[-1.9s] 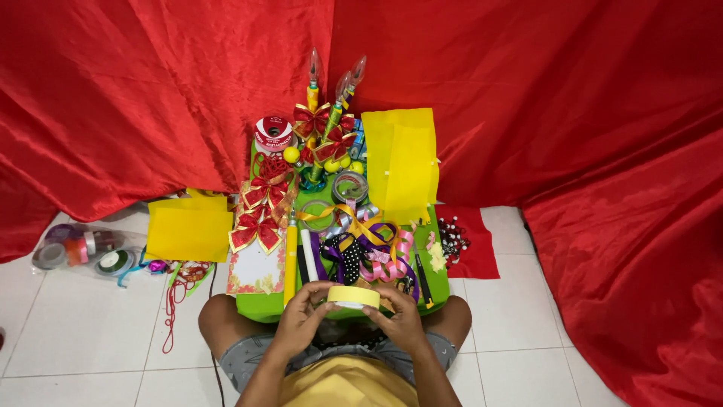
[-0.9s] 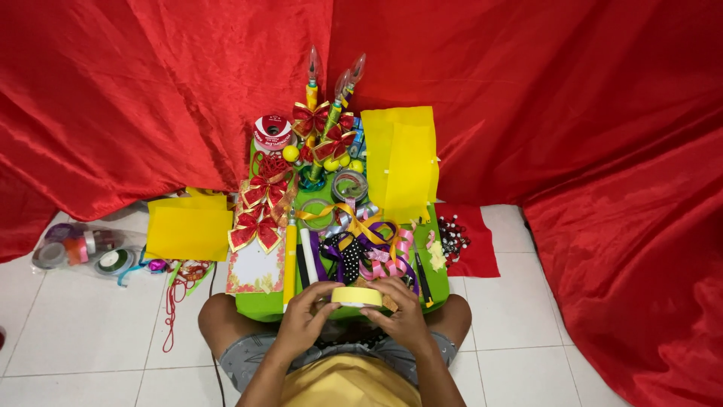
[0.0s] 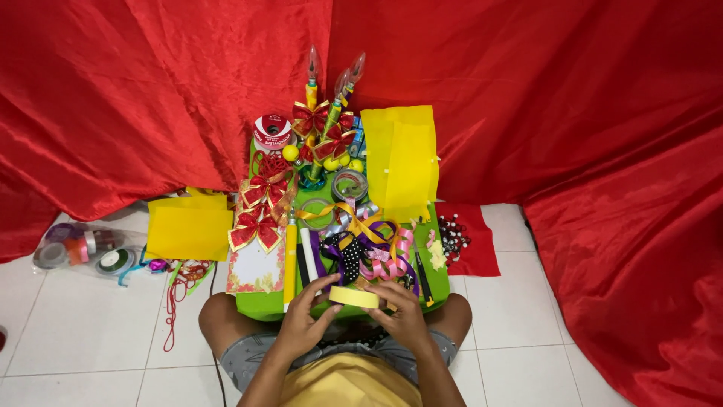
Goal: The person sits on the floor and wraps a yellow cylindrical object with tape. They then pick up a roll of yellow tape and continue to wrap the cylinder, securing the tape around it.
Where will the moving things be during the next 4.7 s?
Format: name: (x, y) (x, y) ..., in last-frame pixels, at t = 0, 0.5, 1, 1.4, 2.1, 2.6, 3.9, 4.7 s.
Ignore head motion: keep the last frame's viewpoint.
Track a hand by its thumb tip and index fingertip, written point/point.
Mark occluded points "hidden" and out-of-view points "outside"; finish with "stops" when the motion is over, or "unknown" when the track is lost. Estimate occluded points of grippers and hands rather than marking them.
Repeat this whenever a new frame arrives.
roll of yellow masking tape: (354, 297) (354, 300) (358, 298) (358, 294) (359, 293) (361, 294) (367, 287) (367, 288)
left hand: (339, 305)/(339, 276) (342, 312)/(346, 291) stops
right hand: (366, 309)/(365, 286) (360, 317)/(363, 290) (358, 317)/(355, 305) (348, 321)/(350, 308) (349, 320)/(351, 307) (348, 319)/(349, 307) (352, 311)/(353, 302) (349, 310)/(352, 301)

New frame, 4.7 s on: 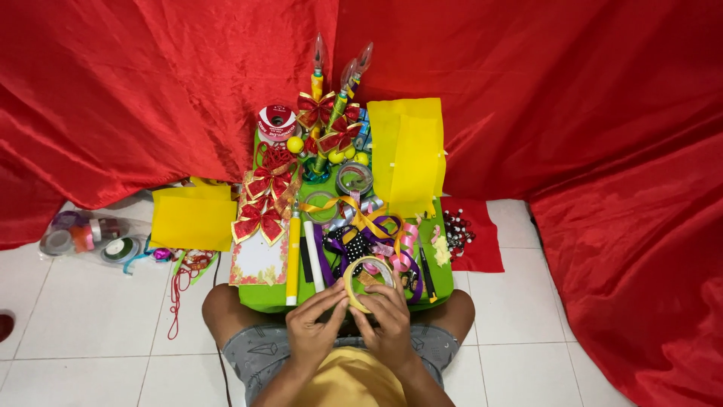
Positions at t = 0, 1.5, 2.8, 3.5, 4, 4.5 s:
roll of yellow masking tape: (369, 285) (369, 326) (374, 288) stops
left hand: (348, 303)/(345, 290) (374, 341)/(366, 307) (354, 308)/(354, 297) (353, 310)/(353, 296) (350, 305)/(350, 293) (348, 302)/(347, 292)
right hand: (351, 306)/(355, 298) (381, 318)/(369, 314) (360, 312)/(365, 306) (357, 306)/(361, 302) stops

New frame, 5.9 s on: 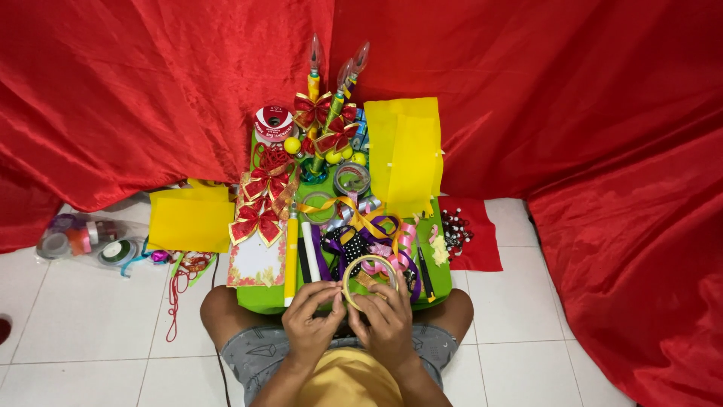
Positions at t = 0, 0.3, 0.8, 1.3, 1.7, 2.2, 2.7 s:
roll of yellow masking tape: (369, 284) (376, 282) (368, 285) (367, 296) (368, 297) (376, 307) (383, 320)
left hand: (340, 293)/(341, 289) (345, 297)/(345, 283) (344, 297)/(345, 293) (341, 306)/(345, 302) (343, 302)/(346, 301) (353, 311)/(357, 310) (375, 330)/(379, 322)
right hand: (351, 300)/(354, 298) (360, 300)/(365, 294) (354, 304)/(360, 295) (361, 313)/(366, 303) (362, 312)/(367, 303) (372, 319)/(372, 306) (390, 323)/(383, 314)

